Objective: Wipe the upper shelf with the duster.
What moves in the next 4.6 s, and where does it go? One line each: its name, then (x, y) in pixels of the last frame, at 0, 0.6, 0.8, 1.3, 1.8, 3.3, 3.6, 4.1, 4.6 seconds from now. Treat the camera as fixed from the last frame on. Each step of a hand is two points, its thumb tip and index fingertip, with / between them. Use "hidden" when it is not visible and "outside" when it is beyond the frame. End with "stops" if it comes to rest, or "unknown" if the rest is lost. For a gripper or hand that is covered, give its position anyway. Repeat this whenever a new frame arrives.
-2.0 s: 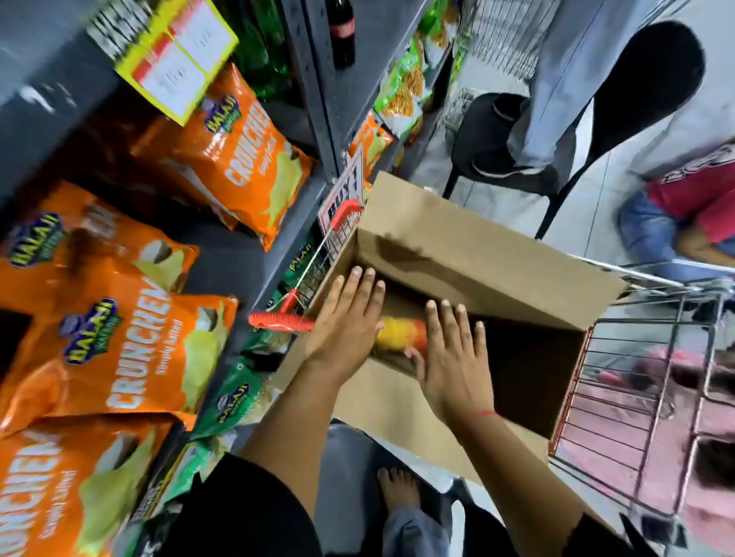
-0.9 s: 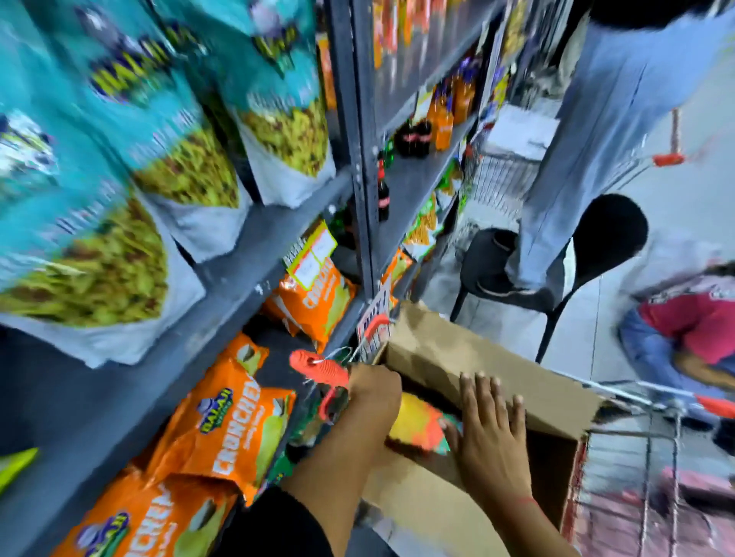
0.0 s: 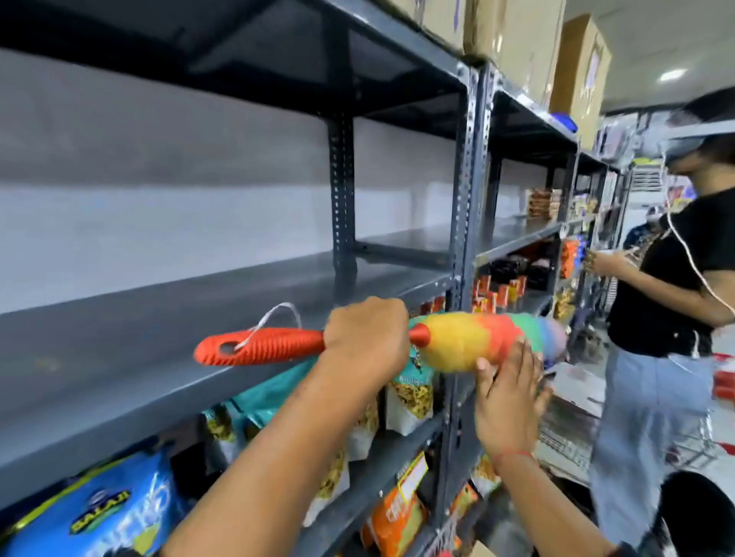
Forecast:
multicolored duster with red handle: (413, 336) (265, 323) (228, 299) (225, 279) (215, 324) hidden hidden hidden hidden
left hand: (396, 329)/(395, 325) (257, 323)/(260, 315) (223, 297)/(218, 300) (224, 279)/(221, 278) (205, 327)/(233, 305) unknown
right hand: (481, 359)/(518, 337) (363, 256)/(394, 231) (349, 249)/(378, 228) (347, 259)/(373, 235) (349, 256)/(371, 237) outside outside/(5, 261) outside outside

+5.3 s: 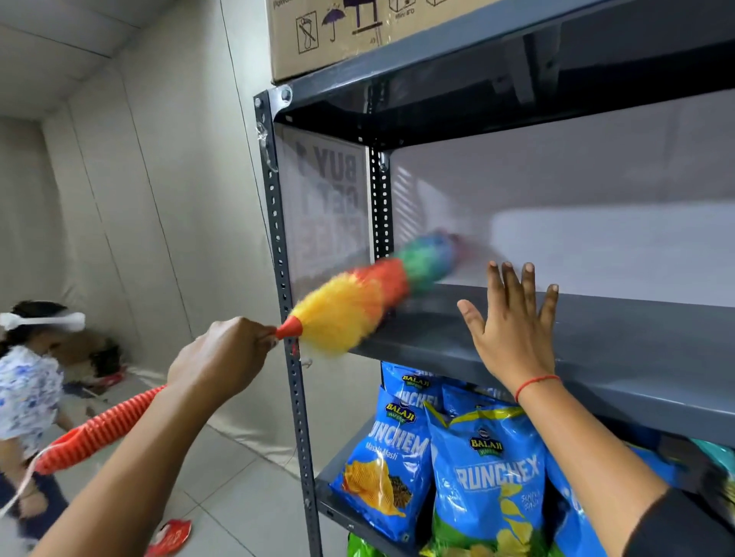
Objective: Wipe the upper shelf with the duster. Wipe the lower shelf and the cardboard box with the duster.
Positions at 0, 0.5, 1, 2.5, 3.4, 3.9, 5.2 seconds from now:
multicolored duster with red handle: (281, 331) (292, 322) (356, 326) outside outside outside outside
left hand: (269, 331)/(276, 329) (283, 325)/(288, 326) (349, 318)/(353, 326) outside/(722, 319) outside outside outside
right hand: (462, 300)/(495, 262) (466, 298)/(498, 263) (493, 308)/(523, 264) outside unknown

